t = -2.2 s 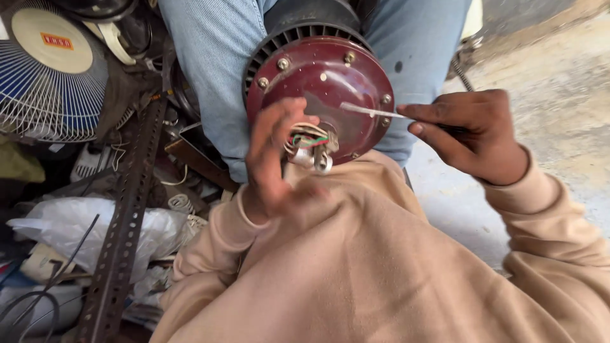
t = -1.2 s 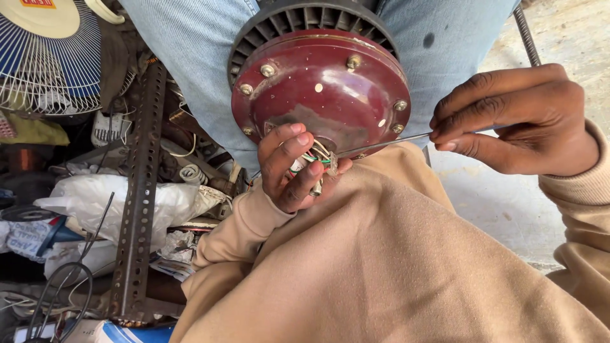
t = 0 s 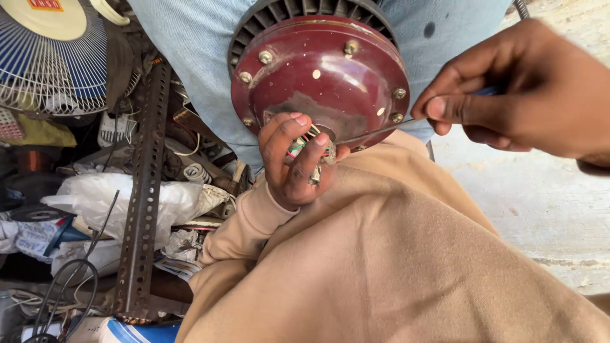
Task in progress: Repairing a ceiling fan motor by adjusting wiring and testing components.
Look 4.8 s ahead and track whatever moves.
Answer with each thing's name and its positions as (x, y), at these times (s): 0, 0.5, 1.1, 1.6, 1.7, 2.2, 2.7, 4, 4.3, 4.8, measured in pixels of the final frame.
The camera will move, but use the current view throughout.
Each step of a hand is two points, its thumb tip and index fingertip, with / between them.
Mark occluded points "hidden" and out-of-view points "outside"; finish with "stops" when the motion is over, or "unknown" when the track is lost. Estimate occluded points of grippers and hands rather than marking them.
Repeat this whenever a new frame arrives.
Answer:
maroon fan motor with wires and capacitor: (319, 86) (317, 86) (316, 107) (297, 133) (272, 159) (301, 122) (303, 120) (293, 118) (290, 110) (283, 114)
blue-handled screwdriver: (424, 117) (415, 132) (443, 127) (413, 194) (403, 198) (392, 171) (386, 175) (368, 184) (357, 205) (346, 218)
left hand: (345, 145)/(324, 136) (342, 145)/(323, 131) (306, 194)/(284, 144) (281, 159)/(252, 136) (297, 219)/(223, 190) (336, 148)/(298, 150) (336, 145)/(301, 146) (328, 147)/(297, 150) (328, 145)/(297, 146) (323, 152)/(298, 154)
right hand: (441, 114)/(432, 111) (452, 136)/(407, 131) (443, 143)/(441, 139) (430, 183)/(425, 161) (421, 176)/(428, 162) (396, 162)/(402, 162) (390, 166)/(395, 170) (380, 175)/(377, 164) (377, 182)/(378, 178) (383, 179)/(374, 179)

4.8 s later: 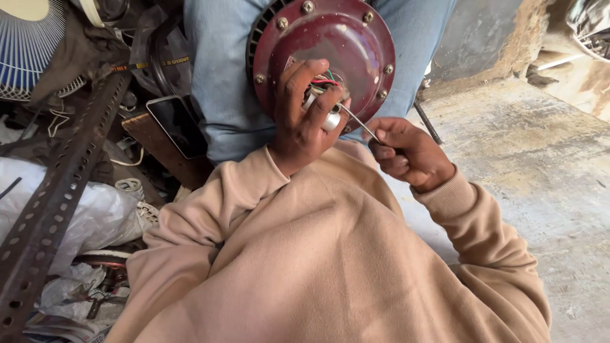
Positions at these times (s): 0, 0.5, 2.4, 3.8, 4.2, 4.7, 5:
maroon fan motor with wires and capacitor: (323, 65) (320, 61) (311, 81) stops
blue-handled screwdriver: (376, 138) (369, 131) hidden outside stops
small white piece: hidden hidden hidden (121, 33) outside outside hidden
left hand: (347, 100)/(340, 89) (350, 102)/(338, 88) (337, 70)/(335, 61) (142, 30)/(114, 3) outside outside outside

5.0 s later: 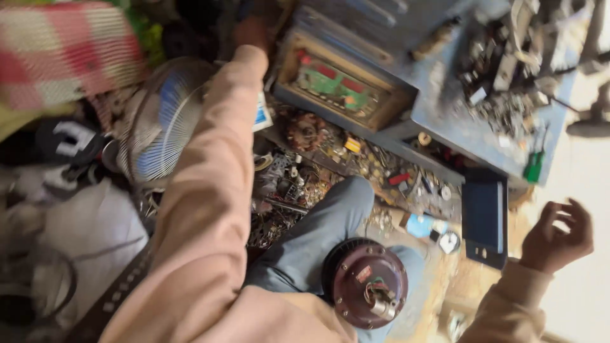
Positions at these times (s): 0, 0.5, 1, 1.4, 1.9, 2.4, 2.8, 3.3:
maroon fan motor with wires and capacitor: (368, 284) (368, 284) (368, 284) (368, 284) (368, 284) (368, 284) (380, 249) (381, 250)
long yellow-handled screwdriver: hidden (240, 22) (279, 167) (403, 288) (401, 331) (328, 290) (345, 305) (349, 296)
left hand: (259, 27)/(259, 30) (236, 29)/(234, 18) (268, 218)/(259, 201) (338, 293)/(334, 275) (363, 315)/(369, 288) (303, 315)/(296, 305) (308, 327)/(320, 307) (313, 314)/(329, 296)
right hand: (550, 213)/(560, 204) (482, 261)/(485, 256) (406, 285)/(425, 255) (423, 321)/(414, 291) (416, 333)/(411, 330) (391, 326)/(402, 315) (414, 299)/(419, 292) (413, 295)/(420, 288)

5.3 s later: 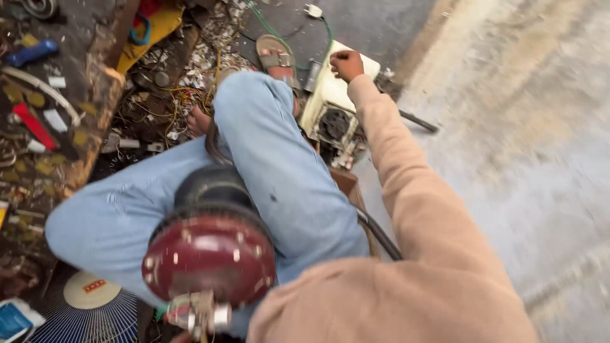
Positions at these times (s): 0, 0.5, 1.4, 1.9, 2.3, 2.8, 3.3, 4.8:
test lead wire with white plug: (322, 24) (331, 29) outside outside outside (304, 252) (260, 259) (279, 113)
right hand: (330, 57)/(330, 52) (331, 39)/(335, 27) outside outside unknown

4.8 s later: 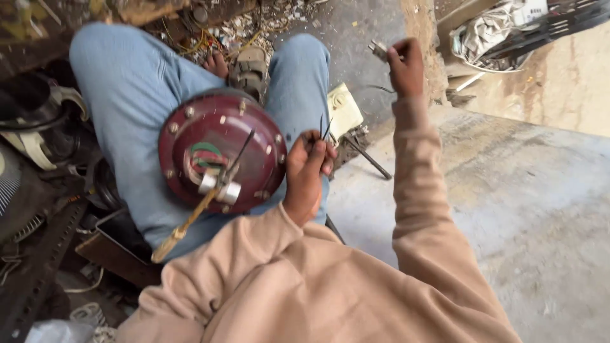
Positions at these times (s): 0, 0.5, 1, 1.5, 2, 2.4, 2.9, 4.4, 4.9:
maroon fan motor with wires and capacitor: (222, 152) (222, 152) (222, 152) (222, 152) (222, 152) (222, 152) (222, 152) (235, 149) (227, 146)
long yellow-handled screwdriver: (205, 202) (205, 202) (205, 202) (205, 202) (205, 202) (205, 202) (199, 194) (222, 174) (218, 176)
test lead wire with white plug: (348, 95) (345, 131) (335, 118) (334, 116) (312, 139) (305, 134) (328, 125) (287, 152) (280, 152)
left hand: (323, 143)/(323, 141) (320, 140)/(322, 141) (322, 134)/(324, 136) (333, 126)/(329, 98) (308, 144)/(307, 134) (301, 143)/(299, 136) (207, 203)/(183, 194) (216, 193)/(220, 198) (213, 192)/(218, 203)

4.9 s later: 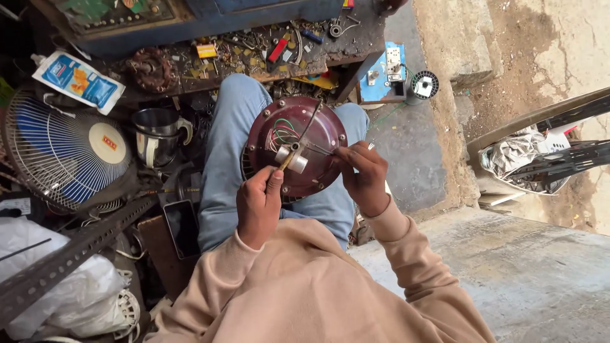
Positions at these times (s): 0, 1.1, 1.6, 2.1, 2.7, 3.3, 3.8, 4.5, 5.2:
long yellow-handled screwdriver: (286, 161) (286, 160) (284, 160) (291, 162) (297, 166) (296, 157) (291, 158) (293, 151) (292, 150)
left hand: (281, 168)/(275, 185) (281, 169)/(275, 189) (282, 169)/(275, 190) (285, 170)/(277, 188) (288, 174)/(286, 185) (287, 172)/(287, 179) (285, 170)/(284, 178) (282, 164)/(283, 168) (281, 163)/(281, 169)
right hand: (335, 157)/(337, 148) (332, 156)/(331, 149) (332, 155)/(331, 148) (336, 155)/(336, 149) (345, 160)/(340, 152) (337, 167)/(333, 161) (335, 165)/(330, 157) (332, 159)/(328, 152) (327, 159)/(324, 152)

